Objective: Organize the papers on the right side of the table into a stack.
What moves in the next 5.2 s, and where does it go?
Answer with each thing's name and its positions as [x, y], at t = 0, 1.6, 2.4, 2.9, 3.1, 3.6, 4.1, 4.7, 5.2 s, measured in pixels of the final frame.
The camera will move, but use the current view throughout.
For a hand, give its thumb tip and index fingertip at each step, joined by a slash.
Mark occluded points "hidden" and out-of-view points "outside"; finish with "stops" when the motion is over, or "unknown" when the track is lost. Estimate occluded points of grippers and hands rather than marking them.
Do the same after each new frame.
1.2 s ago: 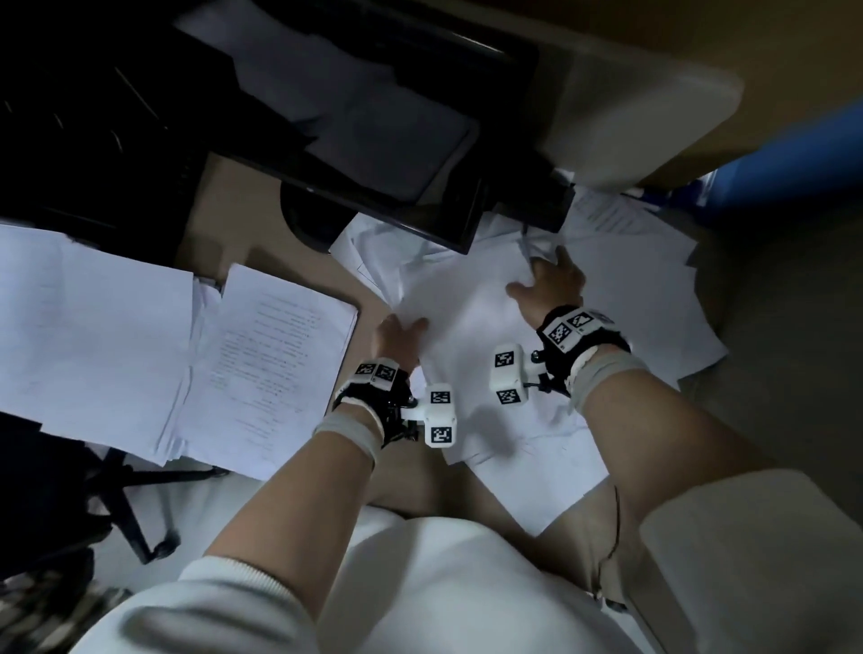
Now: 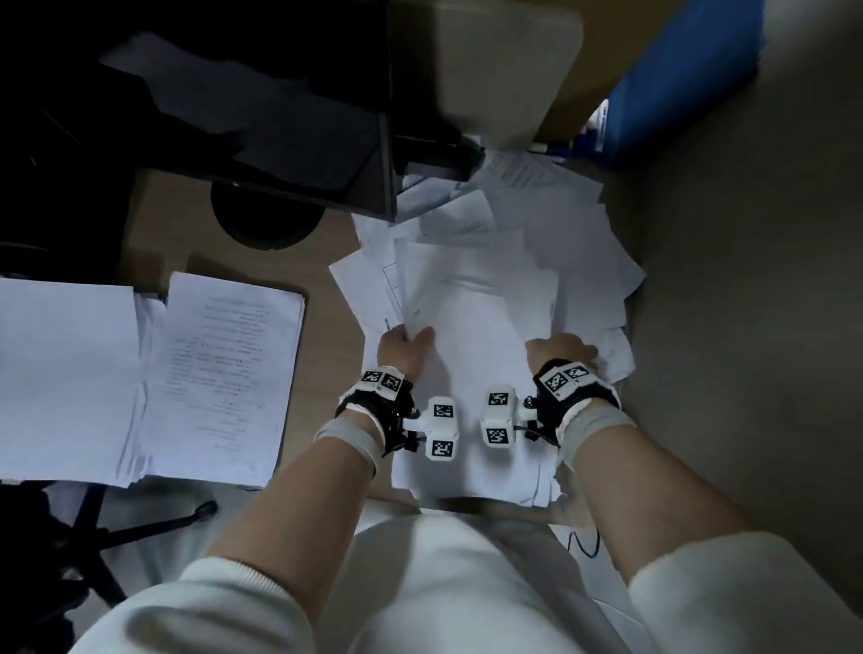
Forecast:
stack of white papers: [477, 364] [512, 293] [488, 362] [460, 376] [454, 375] [478, 337] [512, 297] [484, 323] [540, 288]
left hand: [431, 331]/[428, 347] [461, 299]/[426, 289] [393, 359]/[398, 373] [372, 352]/[381, 384] [377, 376]/[379, 388] [424, 363]/[415, 352] [477, 307]/[442, 297] [468, 314]/[436, 325] [463, 304]/[435, 282]
right hand: [542, 345]/[551, 356] [540, 305]/[579, 312] [535, 354]/[545, 356] [507, 359]/[530, 367] [493, 356]/[516, 363] [521, 324]/[545, 338] [542, 297]/[585, 299] [507, 323]/[536, 324] [570, 312]/[576, 334]

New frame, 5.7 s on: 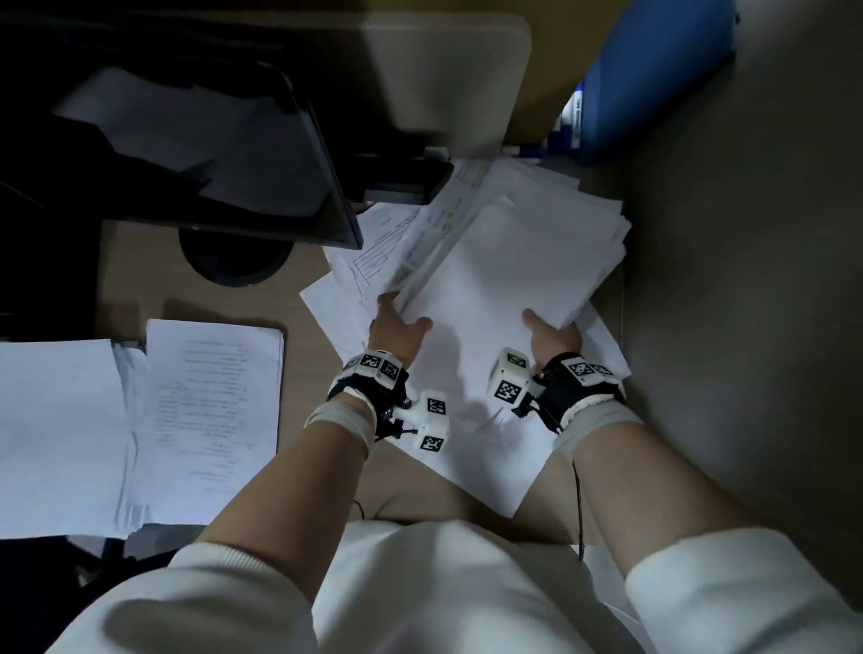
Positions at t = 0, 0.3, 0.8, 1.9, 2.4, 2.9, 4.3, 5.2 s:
stack of white papers: [506, 283] [507, 314] [489, 268] [565, 254] [578, 192] [549, 272] [439, 316] [483, 336]
left hand: [430, 320]/[394, 296] [415, 331]/[384, 302] [412, 277]/[384, 274] [444, 333]/[414, 305] [415, 394]/[376, 372] [287, 400]/[291, 390] [412, 405]/[435, 348] [452, 366]/[436, 335]
right hand: [523, 313]/[540, 330] [553, 337]/[565, 345] [517, 295]/[533, 299] [572, 296]/[588, 316] [593, 279]/[609, 290] [589, 320]/[604, 318] [439, 357]/[452, 342] [545, 336]/[538, 332]

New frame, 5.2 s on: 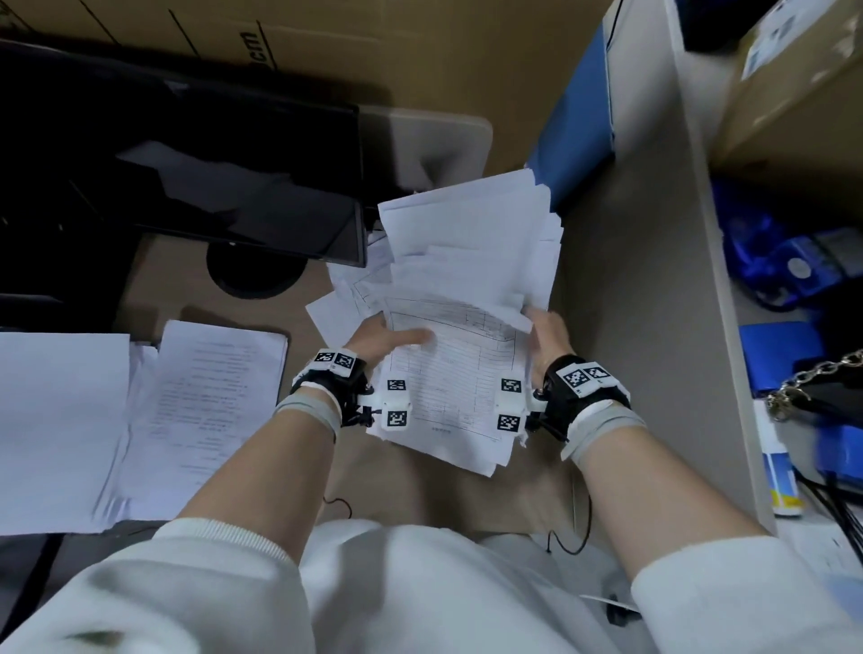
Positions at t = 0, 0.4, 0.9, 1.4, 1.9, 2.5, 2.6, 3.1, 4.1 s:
stack of white papers: [461, 317] [473, 354] [466, 378] [474, 358] [458, 286] [437, 288] [436, 267] [423, 280] [414, 248]
left hand: [439, 333]/[425, 320] [460, 335]/[432, 334] [440, 341]/[428, 353] [449, 347]/[442, 351] [420, 295]/[414, 288] [395, 295]/[374, 283] [389, 279]/[375, 270] [394, 234]/[346, 237] [361, 261]/[354, 245]
right hand: [506, 315]/[501, 317] [535, 327]/[520, 329] [493, 361]/[506, 359] [516, 360]/[524, 354] [493, 314]/[510, 320] [462, 312]/[479, 305] [464, 299]/[475, 294] [447, 302]/[459, 289] [446, 252]/[462, 247]

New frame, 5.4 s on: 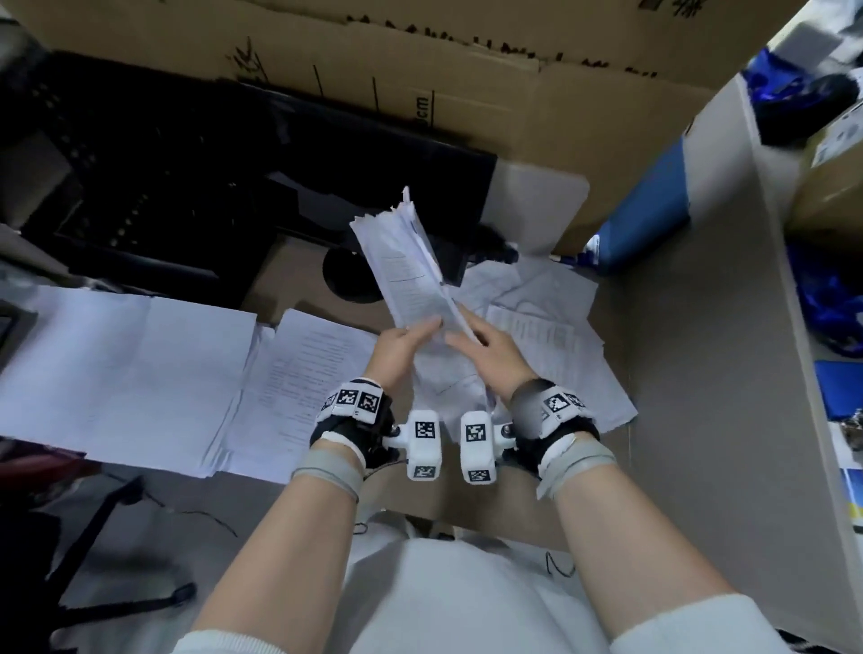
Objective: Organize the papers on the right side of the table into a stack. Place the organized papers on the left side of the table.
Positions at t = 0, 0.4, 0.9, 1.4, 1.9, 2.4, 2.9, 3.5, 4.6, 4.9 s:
stack of white papers: [415, 290] [351, 338] [232, 355] [61, 337] [80, 316] [82, 332] [179, 358] [214, 356] [125, 367] [64, 372]
sheet with printed text: hidden hidden hidden hidden [184, 275] [205, 306] [303, 379] [331, 390] stops
blank white sheet: hidden hidden hidden hidden hidden hidden hidden hidden [195, 358] [175, 373]
left hand: [441, 329]/[448, 326] [360, 359]/[383, 369] [266, 390]/[274, 384] [64, 359]/[114, 364] [93, 351]/[108, 353] [91, 362]/[94, 363] [169, 374]/[165, 382] [200, 361]/[204, 380] [110, 388]/[122, 403] [50, 393]/[60, 405]
right hand: [448, 334]/[452, 309] [377, 413]/[386, 343] [266, 405]/[279, 346] [77, 420]/[117, 335] [144, 348]/[153, 334] [197, 347]/[190, 371] [315, 406]/[317, 415] [244, 373]/[280, 358] [218, 386]/[226, 396] [222, 396]/[242, 398]

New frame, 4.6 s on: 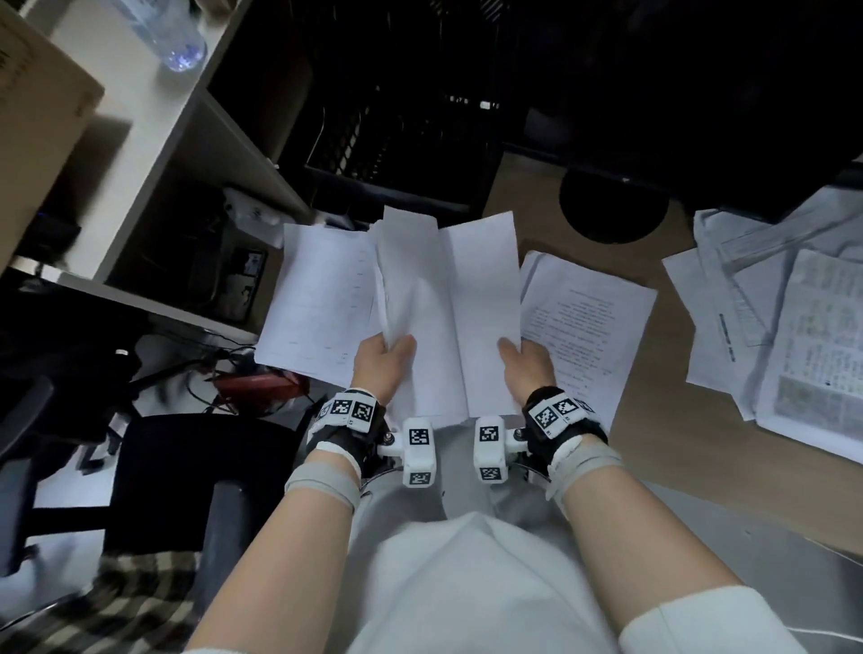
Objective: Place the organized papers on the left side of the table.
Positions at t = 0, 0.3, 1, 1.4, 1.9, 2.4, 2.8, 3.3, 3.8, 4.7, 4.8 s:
stack of white papers: [418, 317] [360, 319] [329, 287] [346, 305] [350, 289] [328, 291] [321, 274] [333, 277] [367, 284] [352, 290] [358, 284]
blank white sheet: [485, 310] [450, 323] [431, 312] [427, 290] [427, 290] [427, 290] [427, 290] hidden hidden hidden hidden
blank white sheet: hidden hidden hidden hidden hidden hidden [343, 259] [425, 294] [442, 284] hidden hidden
blank white sheet: hidden hidden hidden hidden hidden hidden hidden hidden [341, 230] [406, 289] [402, 257]
left hand: [412, 339]/[414, 354] [353, 340]/[359, 352] [321, 305]/[327, 317] [329, 311]/[339, 333] [338, 301]/[361, 320] [347, 317]/[345, 309] [342, 309]/[340, 299] [329, 297]/[327, 303] [360, 304]/[355, 325] [336, 309]/[330, 325] [343, 303]/[346, 320]
right hand: [502, 341]/[499, 350] [494, 350]/[503, 351] [463, 358]/[473, 361] [422, 326]/[456, 299] [340, 357]/[377, 300] [343, 322]/[337, 307] [352, 291]/[360, 301] [470, 339]/[468, 346] [371, 314]/[414, 299] [458, 339]/[502, 322] [402, 313]/[436, 298]

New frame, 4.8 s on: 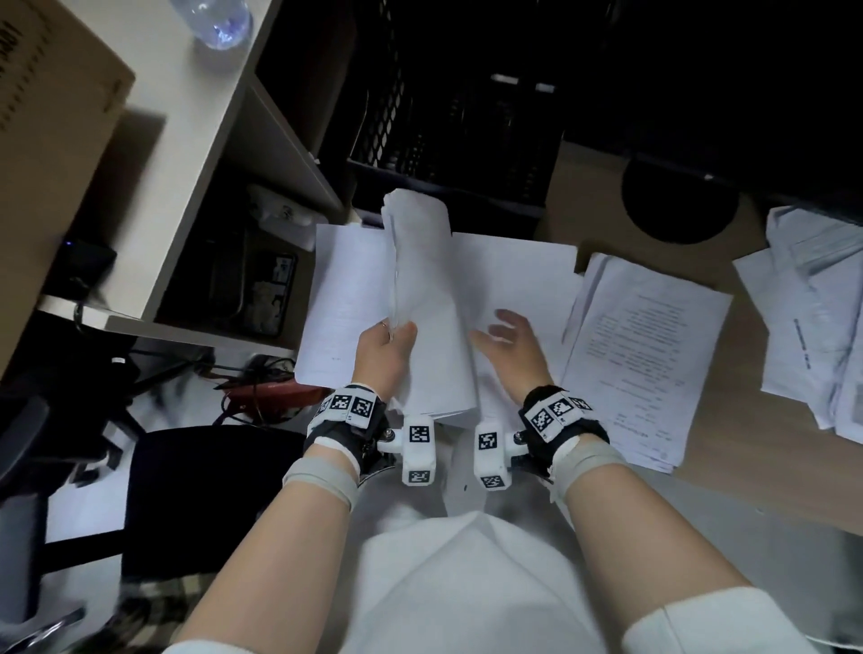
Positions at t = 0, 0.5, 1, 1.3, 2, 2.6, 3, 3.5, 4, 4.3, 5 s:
stack of white papers: [429, 303] [443, 280] [456, 284] [451, 285] [459, 285] [454, 279] [452, 285] [466, 294] [291, 297] [271, 294] [376, 277]
sheet with printed table: hidden hidden hidden hidden hidden hidden [485, 311] [538, 310] [401, 303] [389, 296] [343, 305]
left hand: [414, 325]/[415, 343] [428, 300]/[443, 312] [444, 302]/[464, 318] [463, 299]/[459, 328] [480, 318]/[472, 312] [470, 292]/[470, 303] [469, 323]/[466, 320] [453, 327]/[456, 329] [292, 342]/[292, 361] [271, 334]/[280, 340] [369, 307]/[371, 331]
right hand: [478, 333]/[508, 314] [461, 309]/[462, 289] [466, 307]/[486, 275] [446, 337]/[479, 279] [462, 348]/[479, 290] [457, 345]/[479, 283] [488, 332]/[469, 302] [549, 342]/[553, 359] [423, 336]/[421, 350] [385, 329]/[385, 333] [368, 329]/[395, 282]

